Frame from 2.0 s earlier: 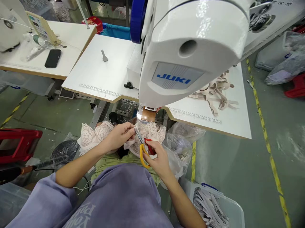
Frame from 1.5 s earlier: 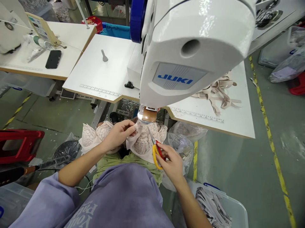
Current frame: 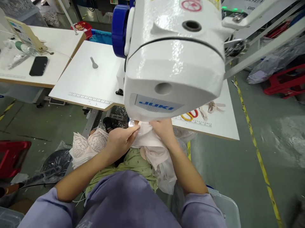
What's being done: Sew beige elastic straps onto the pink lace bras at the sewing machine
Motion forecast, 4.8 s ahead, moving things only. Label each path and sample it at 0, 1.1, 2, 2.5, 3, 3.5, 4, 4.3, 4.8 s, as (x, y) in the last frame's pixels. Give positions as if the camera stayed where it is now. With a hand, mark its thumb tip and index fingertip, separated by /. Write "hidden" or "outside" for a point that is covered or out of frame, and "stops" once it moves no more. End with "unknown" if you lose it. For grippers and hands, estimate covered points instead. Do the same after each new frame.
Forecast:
pink lace bra: (149, 142) (146, 136) (150, 136) (147, 138) (143, 146) (142, 155) (144, 160) (144, 163) (143, 165)
left hand: (136, 132)/(138, 127) (133, 128)/(133, 126) (140, 130)/(140, 132) (137, 131)/(139, 130) (132, 149)/(134, 141) (136, 156)/(133, 156) (133, 161)/(135, 159) (131, 172)/(130, 174) (131, 178)/(130, 180)
right hand: (148, 116)/(148, 118) (146, 115)/(146, 117) (150, 115)/(148, 113) (152, 120)/(147, 119) (149, 149)/(144, 147) (140, 173)/(135, 174) (137, 177)/(133, 178) (137, 188)/(135, 187) (138, 193)/(136, 189)

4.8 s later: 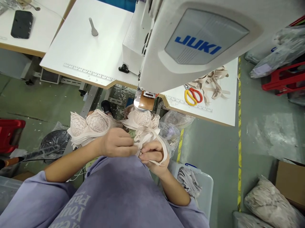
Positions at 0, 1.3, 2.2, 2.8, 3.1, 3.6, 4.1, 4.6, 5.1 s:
pink lace bra: (147, 138) (144, 138) (143, 137) (143, 137) (140, 134) (134, 128) (127, 133) (133, 136) (141, 144)
left hand: (134, 149)/(133, 152) (131, 149)/(134, 150) (132, 148)/(135, 149) (129, 148)/(131, 147) (129, 134)/(131, 135) (119, 128)/(122, 128) (117, 125)/(124, 123) (114, 119)/(120, 119) (150, 132)/(146, 132)
right hand: (141, 162)/(140, 158) (140, 162)/(140, 156) (141, 161)/(139, 156) (139, 161)/(136, 157) (141, 147)/(140, 138) (151, 138)/(154, 133) (153, 139)/(155, 136) (151, 141)/(152, 144) (159, 128)/(157, 131)

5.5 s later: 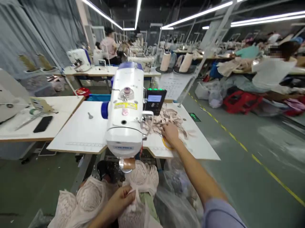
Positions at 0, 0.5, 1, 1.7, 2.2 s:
pink lace bra: (134, 212) (132, 212) outside (130, 217) (132, 203)
beige elastic strap: hidden hidden (145, 222) (148, 179) (137, 183)
left hand: (136, 191)/(132, 199) (133, 215)/(132, 207) (126, 217)/(112, 219) (131, 193)/(126, 205) (134, 194)/(128, 203)
right hand: (161, 126)/(162, 128) (141, 209)/(143, 202) (160, 226)/outside (146, 180)/(146, 178) (131, 189)/(129, 190)

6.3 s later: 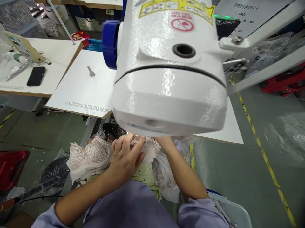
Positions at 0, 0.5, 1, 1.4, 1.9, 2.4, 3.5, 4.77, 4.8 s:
pink lace bra: (145, 148) (147, 149) (140, 149) (139, 146) (141, 145) (140, 155) (128, 168) (135, 161) (134, 160)
beige elastic strap: hidden hidden hidden hidden (152, 140) (137, 134) (125, 155) (121, 142) (123, 138)
left hand: (142, 151)/(143, 137) (141, 150)/(144, 137) (130, 140)/(129, 128) (138, 143)/(128, 133) (141, 142)/(128, 131) (136, 147)/(130, 140) (121, 156)/(121, 162) (130, 166)/(128, 160) (131, 169)/(130, 164)

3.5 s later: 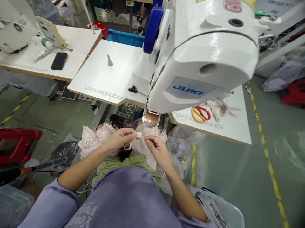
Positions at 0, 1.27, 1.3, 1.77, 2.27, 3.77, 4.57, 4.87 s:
pink lace bra: (142, 146) (148, 142) (147, 141) (135, 140) (136, 137) (137, 136) (138, 132) (141, 134)
beige elastic strap: (140, 135) (136, 124) (138, 121) (142, 133) (148, 141) (145, 140) (149, 140) (151, 140)
left hand: (138, 133)/(136, 139) (143, 144)/(141, 140) (144, 147)/(142, 144) (140, 135)/(141, 137) (144, 142)/(143, 144) (144, 145)/(143, 146) (144, 141)/(141, 143) (147, 143)/(146, 144)
right hand: (147, 141)/(145, 141) (156, 134)/(154, 137) (156, 134)/(154, 137) (143, 142)/(142, 145) (154, 143)/(153, 144) (146, 147)/(147, 148) (151, 144)/(148, 143) (153, 146)/(154, 143)

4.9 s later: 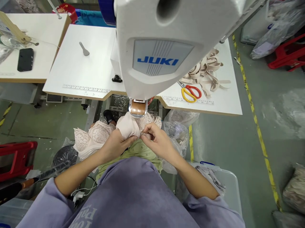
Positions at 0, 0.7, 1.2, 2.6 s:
pink lace bra: (129, 127) (130, 127) (130, 125) (129, 113)
beige elastic strap: (141, 132) (141, 133) (144, 130) (143, 110)
left hand: (136, 136)/(136, 137) (138, 134)/(133, 138) (140, 129)/(138, 132) (132, 126)/(138, 111)
right hand: (143, 137)/(144, 134) (139, 135)/(140, 139) (140, 132)/(139, 133) (143, 108)/(140, 109)

